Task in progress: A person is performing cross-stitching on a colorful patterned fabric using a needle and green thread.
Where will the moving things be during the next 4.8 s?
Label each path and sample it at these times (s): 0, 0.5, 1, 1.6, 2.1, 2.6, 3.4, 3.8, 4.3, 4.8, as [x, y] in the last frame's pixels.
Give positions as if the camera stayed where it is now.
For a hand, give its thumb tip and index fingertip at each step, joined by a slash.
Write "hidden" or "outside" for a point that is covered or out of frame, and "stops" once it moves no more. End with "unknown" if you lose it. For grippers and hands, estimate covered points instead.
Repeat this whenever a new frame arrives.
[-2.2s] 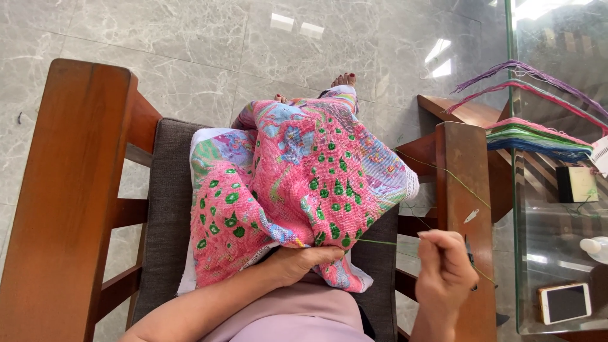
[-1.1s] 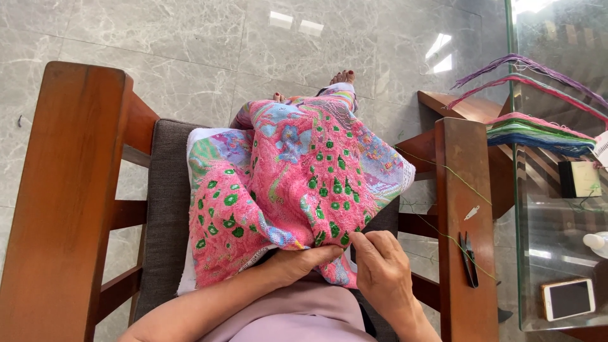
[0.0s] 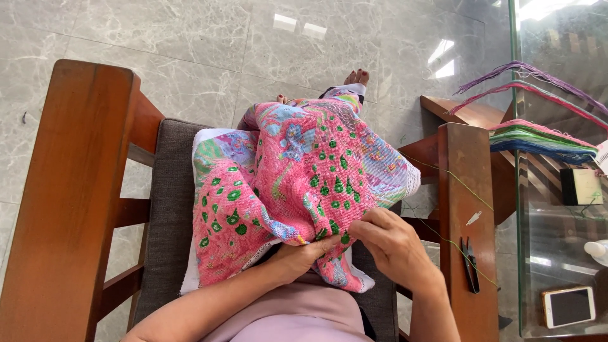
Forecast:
sewing needle: [345, 233] [341, 231] [340, 232] [348, 231] [346, 231] [343, 229] [343, 230] [352, 229] [356, 233] [348, 246]
green working thread: [344, 238] [341, 238] [340, 239] [346, 237] [345, 238] [343, 236] [344, 237] [349, 236] [351, 241] [346, 251]
left hand: [339, 233]/[343, 214] [338, 233]/[344, 217] [341, 233]/[348, 222] [337, 236]/[345, 216] [339, 235]/[346, 215] [340, 233]/[350, 216] [320, 235]/[341, 226] [335, 240]/[350, 221] [347, 256]/[356, 234] [337, 256]/[340, 258]
right hand: [359, 232]/[351, 231] [352, 228]/[347, 234] [347, 230]/[351, 237] [353, 229]/[348, 230] [354, 228]/[349, 230] [352, 226]/[346, 230] [349, 227]/[345, 235] [358, 224]/[355, 214] [366, 241]/[360, 226] [336, 271]/[338, 266]

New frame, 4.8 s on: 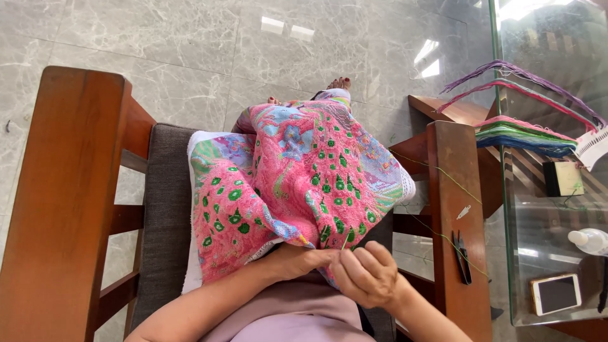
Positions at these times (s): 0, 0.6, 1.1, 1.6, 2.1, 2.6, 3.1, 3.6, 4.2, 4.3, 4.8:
sewing needle: [345, 242] hidden hidden [347, 235] [345, 235] [345, 234] [339, 230] [341, 232] [346, 233] [347, 234] [351, 235]
green working thread: [343, 247] [340, 256] [343, 258] [343, 243] [343, 242] [343, 239] [338, 236] [341, 237] [334, 236] [340, 237] [348, 237]
left hand: [333, 255]/[336, 256] [339, 250]/[330, 254] [338, 243]/[340, 234] [339, 235]/[346, 219] [341, 235]/[347, 221] [337, 230]/[345, 216] [334, 230]/[342, 222] [340, 232]/[347, 214] [341, 244]/[341, 242] [339, 243]/[334, 244] [339, 242]/[341, 235]
right hand: [334, 267]/[336, 262] [315, 294]/[310, 294] [345, 296]/[341, 299] [359, 241]/[354, 232] [354, 240]/[349, 232] [355, 238]/[350, 230] [349, 234]/[344, 227] [351, 234]/[351, 226] [343, 225]/[341, 224] [351, 213]/[349, 216] [363, 235]/[358, 233]

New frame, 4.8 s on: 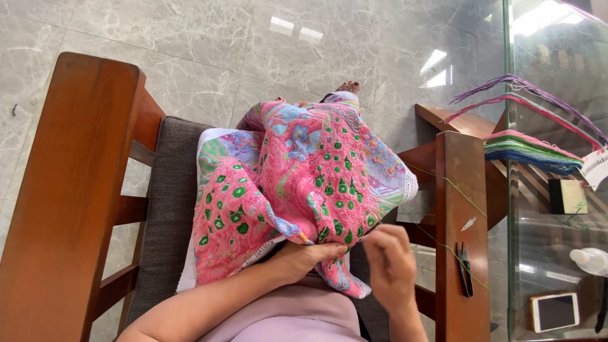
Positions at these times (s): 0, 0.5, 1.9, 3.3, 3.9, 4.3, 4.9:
sewing needle: [359, 240] [352, 239] [345, 233] [355, 240] [371, 230] [383, 222] [350, 237]
green working thread: [355, 242] [368, 229] [346, 237] [354, 240] [362, 235] [368, 231] [365, 230]
left hand: [345, 246]/[347, 239] [346, 245]/[353, 234] [341, 230]/[351, 216] [352, 245]/[357, 231] [346, 251]/[335, 252] [345, 245]/[350, 230] [344, 235]/[350, 219]
right hand: [371, 241]/[366, 238] [363, 244]/[357, 234] [355, 236]/[352, 231] [363, 244]/[358, 233] [350, 237]/[347, 240] [403, 225]/[397, 222] [360, 243]/[357, 234]

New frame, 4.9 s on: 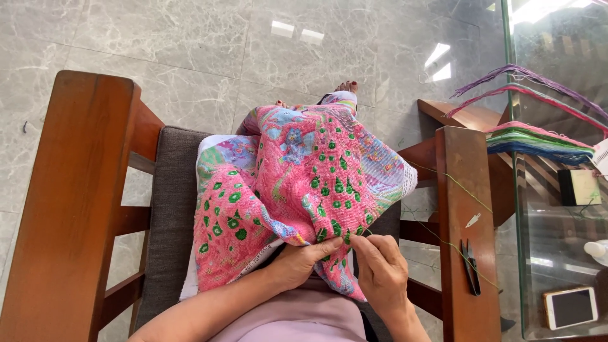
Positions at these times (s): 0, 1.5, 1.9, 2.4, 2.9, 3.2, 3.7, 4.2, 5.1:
sewing needle: [347, 238] [350, 241] [336, 259] [313, 287] [356, 242] [349, 243] [351, 240] [347, 238] [340, 238]
green working thread: [362, 231] [349, 241] [340, 252] [327, 269] [354, 244] [358, 236] [350, 242] [346, 244] [342, 244]
left hand: [341, 237]/[347, 220] [346, 246]/[354, 230] [348, 250]/[344, 247] [344, 249]/[343, 239] [345, 249]/[346, 244] [345, 248]/[347, 241] [344, 249]/[345, 242] [342, 249]/[335, 247] [339, 243]/[350, 233]
right hand: [357, 244]/[354, 236] [359, 240]/[356, 239] [349, 246]/[340, 236] [326, 314]/[315, 312] [369, 249]/[366, 241] [358, 247]/[354, 237] [364, 246]/[354, 238] [365, 241]/[351, 239] [349, 233]/[347, 239]

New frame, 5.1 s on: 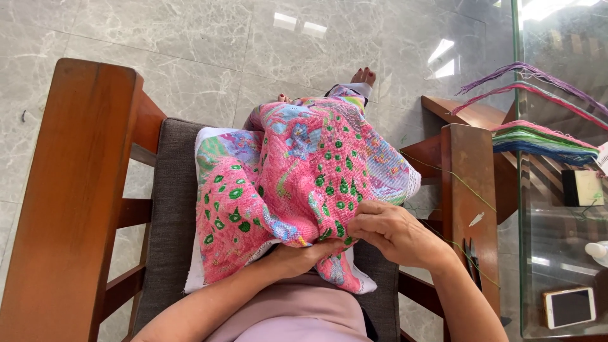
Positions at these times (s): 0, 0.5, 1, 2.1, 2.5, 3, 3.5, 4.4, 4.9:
sewing needle: [345, 236] [346, 236] [346, 237] [356, 232] [371, 234] [388, 235] [405, 237] [372, 247] [370, 252]
green working thread: [347, 241] [347, 241] [349, 242] [357, 240] [353, 250] [346, 262] [368, 252] [372, 242] [366, 251]
left hand: [344, 241]/[355, 231] [344, 242]/[359, 236] [334, 240]/[353, 230] [353, 257]/[361, 222] [349, 259]/[356, 250] [342, 258]/[337, 266] [330, 286]/[326, 258] [378, 260]/[376, 252] [362, 251]/[360, 253]
right hand: [354, 231]/[352, 237] [352, 231]/[351, 240] [353, 232]/[357, 241] [368, 239]/[358, 223] [345, 261]/[347, 257] [321, 304]/[312, 302] [412, 239]/[406, 238] [381, 249]/[378, 250] [384, 251]/[377, 254]

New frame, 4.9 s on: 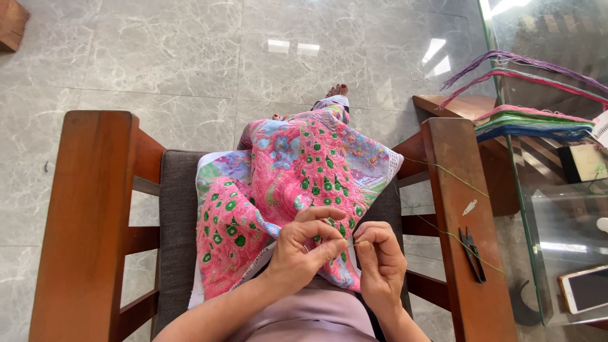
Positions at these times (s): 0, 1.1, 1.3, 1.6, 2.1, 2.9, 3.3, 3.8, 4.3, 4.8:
sewing needle: [352, 244] [342, 231] [341, 232] [338, 235] [334, 236] [335, 246] [321, 243] [319, 242] [326, 244] [330, 247]
green working thread: [349, 244] [340, 235] [338, 237] [333, 237] [329, 239] [336, 237] [329, 233] [329, 232] [329, 236] [332, 236]
small white needle threader: [469, 207] [469, 207] [469, 207] [469, 207] [469, 207] [469, 207] [469, 207] [463, 202] [401, 233] [336, 249]
left hand: [344, 244]/[342, 246] [336, 240]/[333, 237] [334, 236]/[330, 240] [322, 233]/[322, 238] [324, 257]/[333, 209] [319, 251]/[336, 234] [314, 253]/[321, 243] [315, 249]/[317, 240] [323, 247]/[324, 246] [329, 248]/[328, 253]
right hand: [365, 241]/[359, 246] [349, 229]/[347, 234] [349, 230]/[346, 234] [347, 233]/[345, 237] [342, 233]/[339, 238] [340, 251]/[340, 245] [405, 230]/[402, 226] [440, 216]/[464, 204] [422, 232]/[412, 237] [342, 250]/[344, 237]

